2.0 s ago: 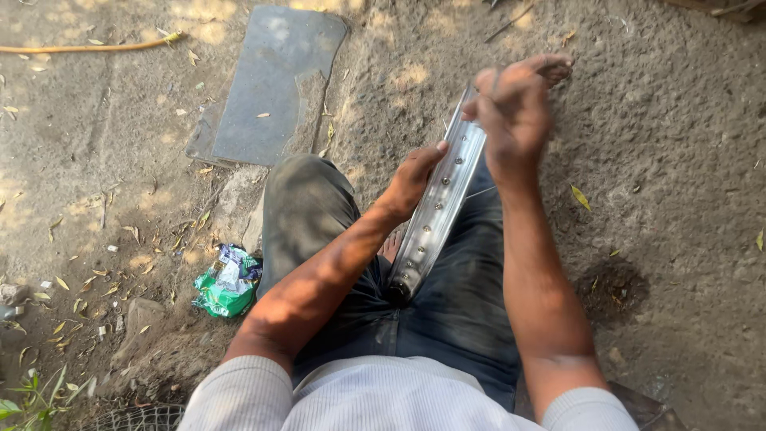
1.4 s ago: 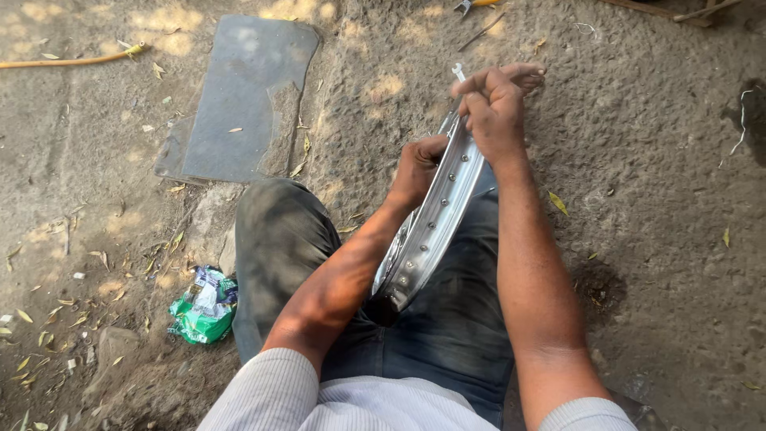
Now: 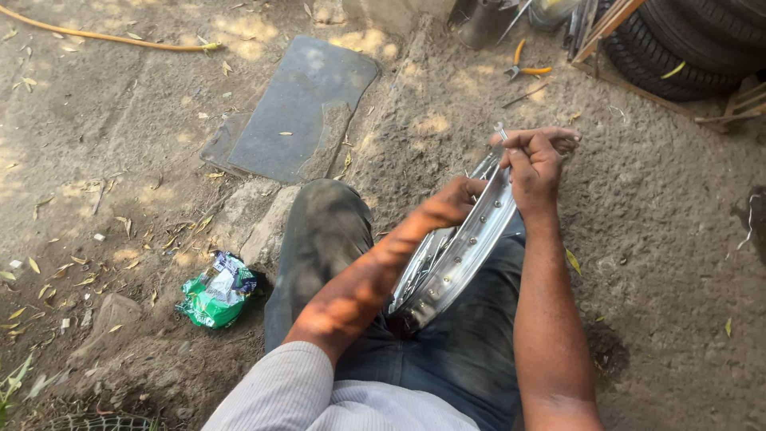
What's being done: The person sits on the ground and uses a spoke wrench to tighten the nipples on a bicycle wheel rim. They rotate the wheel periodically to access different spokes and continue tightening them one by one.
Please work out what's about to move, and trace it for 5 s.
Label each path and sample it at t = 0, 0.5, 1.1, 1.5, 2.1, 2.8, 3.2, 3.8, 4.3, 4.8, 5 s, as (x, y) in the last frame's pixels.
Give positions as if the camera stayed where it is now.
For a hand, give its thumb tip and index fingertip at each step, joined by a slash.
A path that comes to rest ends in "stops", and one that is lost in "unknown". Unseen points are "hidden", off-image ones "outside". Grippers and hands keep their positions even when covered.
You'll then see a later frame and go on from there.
silver spoked wheel rim: (461, 245) (458, 243) (459, 236) (462, 231) (462, 230) (465, 228) (463, 226) (485, 222) stops
small metal spoke wrench: (503, 135) (503, 134) (508, 134) (520, 138) (529, 133) (533, 137) (556, 187) hidden hidden hidden hidden
left hand: (494, 211)/(501, 206) (492, 205)/(495, 201) (489, 211)/(496, 205) (489, 205)/(494, 199) (487, 208)/(491, 202) (486, 208)/(492, 201) (473, 204)/(482, 198) (491, 222)/(491, 182) (487, 220)/(485, 174) (493, 217)/(507, 200) (494, 218)/(509, 200)
right hand: (511, 149)/(505, 144) (513, 147)/(507, 144) (518, 148)/(511, 146) (524, 144)/(519, 139) (535, 146)/(534, 134) (538, 148)/(538, 135) (544, 196)/(553, 179) (507, 210)/(491, 203) (496, 207)/(482, 197) (483, 214)/(474, 206) (482, 214)/(472, 208)

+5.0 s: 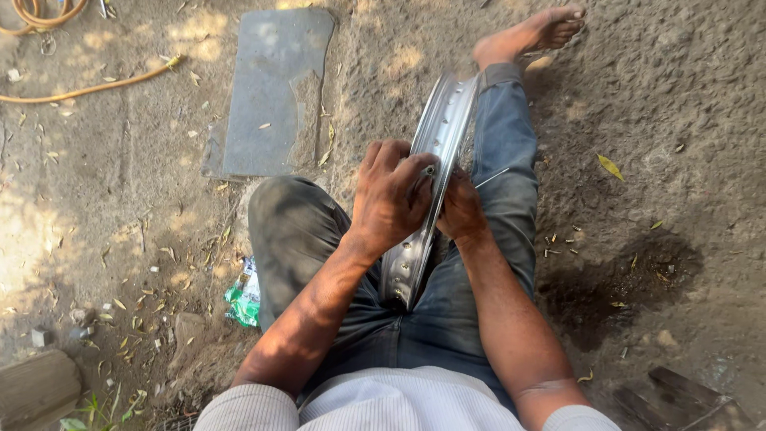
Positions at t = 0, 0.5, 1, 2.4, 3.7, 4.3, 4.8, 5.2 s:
small metal spoke wrench: hidden hidden hidden hidden (486, 162) (483, 181) (594, 172) (581, 174)
left hand: (428, 183)/(433, 159) (428, 184)/(433, 162) (423, 183)/(431, 162) (425, 181)/(431, 162) (422, 167)/(418, 156) (440, 181)/(444, 164) (433, 185)/(422, 150) (433, 185)/(441, 184)
right hand: (443, 170)/(429, 166) (445, 168)/(429, 164) (442, 170)/(426, 167) (441, 172)/(424, 170) (474, 152)/(463, 137) (455, 173)/(443, 163) (572, 171)/(564, 159) (542, 235)/(538, 236)

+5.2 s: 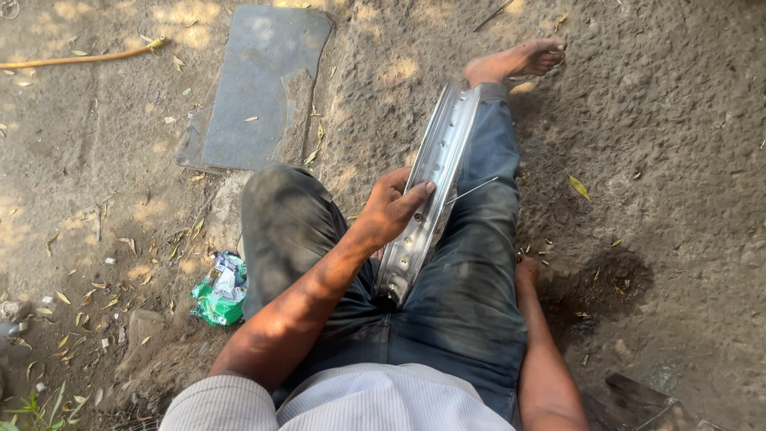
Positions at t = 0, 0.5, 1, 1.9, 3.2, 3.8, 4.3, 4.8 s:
small metal spoke wrench: (558, 193) (544, 194) (468, 194) (454, 210) (464, 204) (471, 185) hidden hidden
left hand: (430, 188)/(436, 189) (431, 184)/(433, 185) (433, 182)/(437, 196) (432, 181)/(436, 191) (434, 179)/(434, 199) (434, 185)/(438, 183) (436, 190)/(434, 157) (436, 188)/(431, 159)
right hand: (513, 251)/(509, 252) (548, 190)/(538, 193) (465, 191)/(456, 194) (449, 205)/(444, 203) (455, 206)/(454, 199) (467, 187)/(458, 181) (463, 175)/(440, 175) (451, 178)/(443, 179)

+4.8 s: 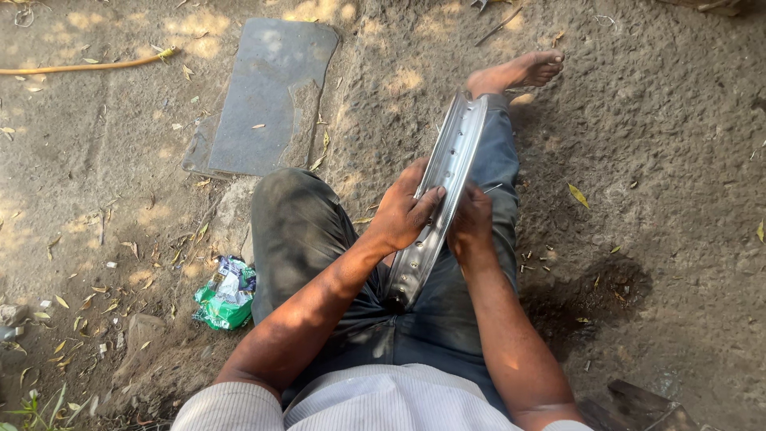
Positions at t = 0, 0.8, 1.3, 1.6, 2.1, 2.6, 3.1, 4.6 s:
small metal spoke wrench: hidden (476, 206) (471, 216) (469, 222) (465, 232) (465, 212) hidden (474, 212)
left hand: (440, 190)/(434, 162) (441, 190)/(438, 177) (440, 195)/(431, 153) (440, 192)/(437, 182) (438, 187)/(436, 202) (439, 188)/(439, 206) (442, 187)/(435, 205) (445, 193)/(441, 217)
right hand: (452, 181)/(444, 182) (483, 202)/(460, 197) (448, 179)/(432, 176) (462, 186)/(447, 185) (457, 212)/(451, 210) (481, 192)/(458, 197) (470, 168)/(458, 165) (489, 176)/(468, 194)

